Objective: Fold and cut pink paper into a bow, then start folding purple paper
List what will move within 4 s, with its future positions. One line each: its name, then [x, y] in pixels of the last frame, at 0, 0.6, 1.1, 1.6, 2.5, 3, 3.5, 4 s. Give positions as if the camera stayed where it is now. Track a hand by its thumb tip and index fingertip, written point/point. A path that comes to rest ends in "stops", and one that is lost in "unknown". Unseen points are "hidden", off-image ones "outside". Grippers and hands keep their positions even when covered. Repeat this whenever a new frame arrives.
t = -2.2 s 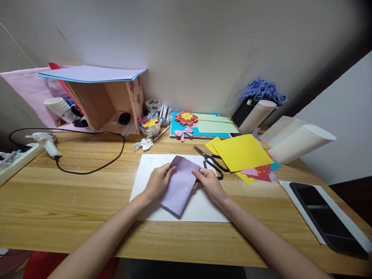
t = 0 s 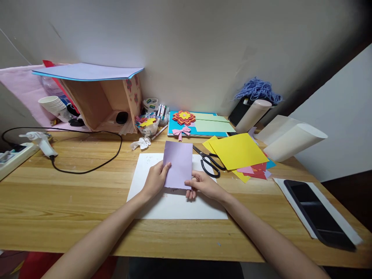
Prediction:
purple paper sheet: [178, 165] [179, 167] [184, 149] [189, 152] [183, 150] [180, 151] [176, 157] [184, 150]
left hand: [170, 163]/[168, 172] [171, 164]/[171, 170] [185, 166]/[184, 171] [178, 163]/[179, 173] [176, 162]/[176, 173] [184, 174]/[184, 173] [182, 174]/[182, 178] [169, 163]/[166, 166]
right hand: [185, 180]/[183, 181] [186, 181]/[186, 186] [184, 161]/[185, 171] [181, 165]/[185, 175] [204, 155]/[202, 157] [190, 166]/[190, 169] [187, 170]/[187, 175] [193, 164]/[193, 169]

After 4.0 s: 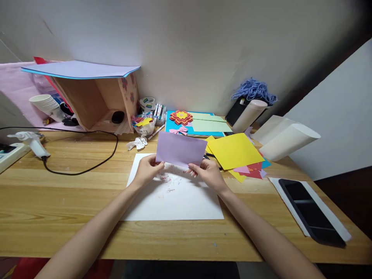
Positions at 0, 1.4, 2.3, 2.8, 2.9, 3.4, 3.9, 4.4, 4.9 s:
purple paper sheet: [181, 150] [181, 154] [183, 166] [184, 153] [180, 154] [172, 168] [175, 175] stops
left hand: [165, 163]/[162, 167] [176, 169]/[175, 180] [167, 163]/[162, 172] [171, 166]/[164, 158] [174, 169]/[168, 164] [158, 161]/[157, 165] [159, 167]/[160, 155] [169, 167]/[172, 157] [169, 167]/[172, 156]
right hand: [189, 165]/[189, 170] [189, 167]/[190, 167] [200, 168]/[202, 171] [193, 164]/[200, 167] [189, 167]/[198, 171] [186, 167]/[192, 171] [193, 166]/[202, 173] [195, 162]/[201, 169] [194, 166]/[201, 173]

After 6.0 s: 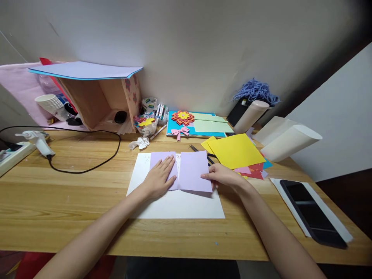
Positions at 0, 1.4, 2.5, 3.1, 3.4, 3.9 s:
purple paper sheet: [165, 170] [174, 180] stops
purple paper half: [195, 171] [225, 152] stops
left hand: [175, 177]/[176, 160] [163, 157]/[165, 151] [161, 162]/[160, 154] [158, 162]/[157, 153] [157, 160]/[155, 153] [157, 163]/[152, 156]
right hand: [200, 177]/[209, 183] [165, 147]/[169, 152] [192, 156]/[188, 154] [160, 143]/[160, 149] [158, 139]/[156, 145] [163, 142]/[166, 149]

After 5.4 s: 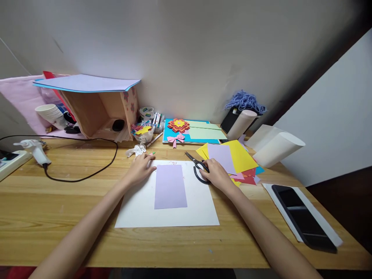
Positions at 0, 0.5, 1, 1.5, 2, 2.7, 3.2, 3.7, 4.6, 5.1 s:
purple paper sheet: [170, 186] [170, 186] [170, 186] [170, 186] [172, 186] [183, 174] [182, 179] [175, 178] [186, 186] [186, 186]
black scissors: [199, 167] [196, 165] [197, 164] [222, 149] [222, 158] [225, 161] stops
left hand: [157, 167]/[156, 158] [155, 168]/[157, 162] [165, 156]/[168, 150] [167, 180]/[166, 161] [171, 173]/[163, 170] [171, 168]/[164, 157] unknown
right hand: [202, 169]/[203, 166] [200, 169]/[202, 166] [200, 168]/[201, 163] [222, 153]/[223, 150] [221, 158]/[223, 154] [197, 167]/[196, 168] [194, 170]/[194, 156] [192, 166]/[187, 164] [189, 173]/[192, 163] [192, 170]/[191, 164]

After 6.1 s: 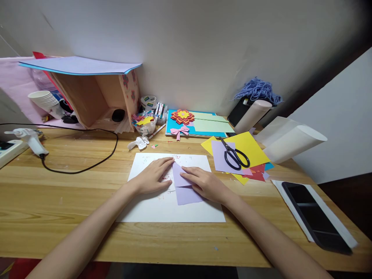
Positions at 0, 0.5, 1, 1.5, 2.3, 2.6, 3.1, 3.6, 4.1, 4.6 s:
purple paper sheet: [185, 185] [185, 186] [185, 185] [185, 186] [183, 184] [186, 174] [176, 184] [177, 192] [173, 192] [173, 191]
left hand: [170, 181]/[177, 161] [169, 180]/[178, 162] [170, 180]/[178, 163] [173, 183]/[178, 167] [171, 166]/[171, 162] [173, 161]/[181, 169] [174, 165]/[174, 174] [194, 175]/[187, 177] [191, 175]/[188, 178] [194, 173]/[189, 177]

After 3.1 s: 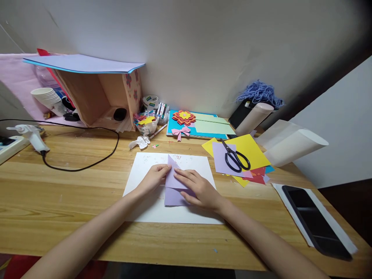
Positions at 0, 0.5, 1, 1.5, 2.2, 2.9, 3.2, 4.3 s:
purple paper sheet: [176, 184] [177, 193] [173, 192] [173, 191] [176, 190] [186, 183] [189, 180] [188, 168]
left hand: [175, 166]/[174, 174] [194, 175]/[188, 178] [192, 176]/[189, 179] [195, 174]/[190, 177] [194, 171]/[189, 176] [195, 166]/[183, 170] [194, 163]/[187, 170] [188, 154]/[182, 161]
right hand: [184, 192]/[173, 177] [195, 170]/[193, 171] [198, 174]/[196, 170] [198, 172]/[196, 170] [198, 170]/[197, 170] [196, 172]/[196, 176] [197, 170]/[194, 171] [198, 175]/[197, 176]

